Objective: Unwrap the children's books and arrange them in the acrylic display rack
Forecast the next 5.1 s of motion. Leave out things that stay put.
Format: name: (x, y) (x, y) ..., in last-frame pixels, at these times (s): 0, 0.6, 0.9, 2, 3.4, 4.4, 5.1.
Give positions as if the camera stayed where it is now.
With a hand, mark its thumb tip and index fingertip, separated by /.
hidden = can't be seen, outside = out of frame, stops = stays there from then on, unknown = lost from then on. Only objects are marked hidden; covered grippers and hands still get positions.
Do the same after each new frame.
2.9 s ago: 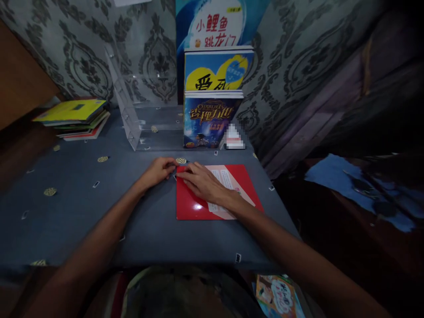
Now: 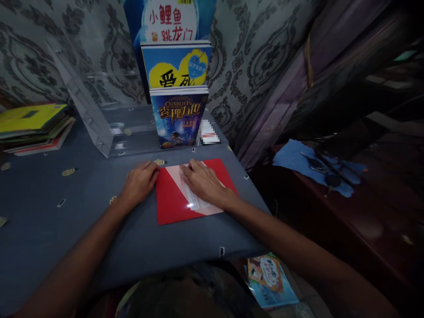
red children's picture book: (194, 190) (194, 190) (196, 191) (196, 188) (197, 181) (183, 192) (183, 191)
left hand: (156, 171)/(159, 172) (157, 171)/(159, 172) (177, 175)/(177, 173) (239, 214)/(240, 195) (218, 179)/(231, 172) (149, 165)/(151, 163) (152, 169)/(157, 166)
right hand: (183, 175)/(182, 172) (219, 164)/(214, 159) (222, 162)/(216, 163) (224, 161)/(219, 166) (241, 151)/(227, 174) (197, 176)/(197, 171) (198, 176)/(197, 167)

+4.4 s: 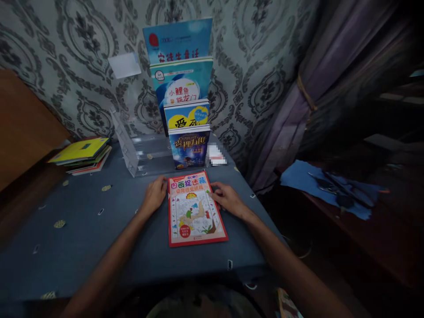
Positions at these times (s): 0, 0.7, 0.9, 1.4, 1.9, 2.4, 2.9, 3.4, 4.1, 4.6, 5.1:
left hand: (167, 184)/(169, 182) (169, 187)/(173, 185) (168, 187)/(173, 185) (163, 188)/(172, 185) (165, 187)/(173, 185) (165, 187)/(173, 185) (187, 185)/(189, 180) (203, 184)/(207, 180) (214, 217)/(226, 218) (222, 246)/(231, 246) (221, 241)/(229, 242)
right hand: (206, 194)/(207, 190) (207, 194)/(207, 186) (203, 192)/(199, 188) (176, 185)/(168, 181) (190, 185)/(183, 182) (207, 179)/(202, 177) (208, 178)/(201, 179) (208, 177)/(201, 176) (206, 178)/(202, 178) stops

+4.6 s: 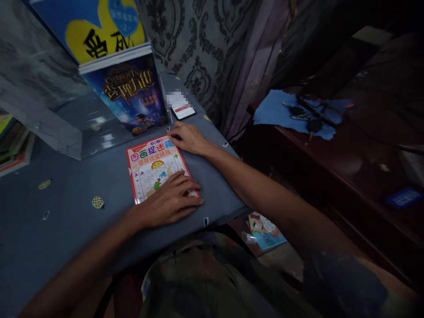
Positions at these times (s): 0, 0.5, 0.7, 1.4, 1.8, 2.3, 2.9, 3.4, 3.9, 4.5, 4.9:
red children's picture book: (162, 178) (161, 176) (162, 175) (162, 175) (164, 176) (163, 174) (164, 176) (163, 176) (150, 185) (114, 197) (115, 196)
left hand: (195, 208)/(205, 204) (195, 203)/(203, 200) (194, 203)/(203, 200) (164, 176)/(167, 168) (139, 163)/(137, 149) (127, 162)/(129, 149) (128, 162)/(130, 151) (128, 163)/(130, 152) (124, 162)/(130, 156) (155, 169)/(149, 165) (150, 168)/(149, 169)
right hand: (171, 138)/(167, 139) (170, 138)/(166, 137) (169, 138)/(165, 136) (170, 139)/(166, 137) (170, 140)/(166, 137) (170, 140)/(166, 137) (170, 140)/(166, 138) (173, 138)/(169, 133) (162, 145)/(162, 147) (163, 144)/(154, 140) (159, 147)/(148, 142)

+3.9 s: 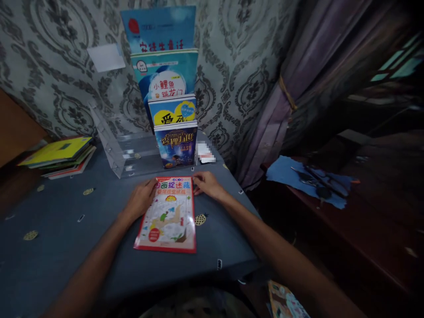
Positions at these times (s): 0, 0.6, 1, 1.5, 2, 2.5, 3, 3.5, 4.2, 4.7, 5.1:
red children's picture book: (170, 212) (141, 214) (142, 214) (143, 213) (144, 213) (143, 213) (141, 210) (143, 209) (145, 209) stops
left hand: (155, 186)/(159, 183) (178, 199)/(174, 194) (175, 196)/(172, 197) (173, 196)/(173, 196) (175, 198)/(173, 197) (166, 196)/(170, 193) (163, 193)/(167, 187) (144, 231)/(154, 224) (150, 250)/(157, 238) (150, 248)/(158, 238) (140, 231)/(146, 222)
right hand: (187, 180)/(187, 182) (189, 179)/(182, 175) (186, 181)/(178, 175) (186, 178)/(179, 174) (181, 189)/(174, 187) (179, 192)/(170, 187) (176, 191)/(168, 187) (176, 194)/(168, 190) (170, 204)/(165, 203) (158, 234)/(154, 226) (157, 242)/(152, 218)

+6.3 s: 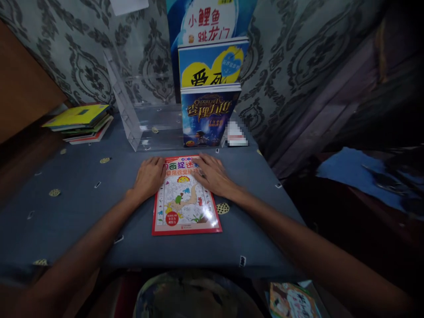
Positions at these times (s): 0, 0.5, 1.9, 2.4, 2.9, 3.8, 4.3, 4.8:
left hand: (166, 165)/(166, 164) (165, 166)/(166, 163) (162, 167)/(163, 163) (162, 167)/(163, 163) (161, 167)/(164, 163) (162, 169)/(167, 161) (169, 168)/(175, 163) (183, 164)/(191, 158)
right hand: (192, 172)/(191, 161) (192, 175)/(191, 162) (192, 227)/(193, 198) (192, 226)/(193, 197) (193, 225)/(193, 197) (192, 170)/(192, 159) (196, 170)/(194, 160) (206, 163)/(198, 150)

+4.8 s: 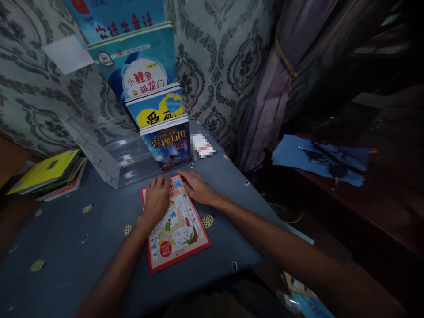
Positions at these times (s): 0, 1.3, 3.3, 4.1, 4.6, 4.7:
left hand: (164, 190)/(171, 182) (170, 194)/(182, 184) (157, 241)/(162, 221) (151, 226)/(148, 210) (149, 207)/(147, 205) (146, 208)/(145, 206)
right hand: (184, 183)/(174, 172) (185, 181)/(175, 174) (131, 276)/(125, 246) (176, 225)/(170, 209) (180, 216)/(177, 196) (182, 210)/(181, 189)

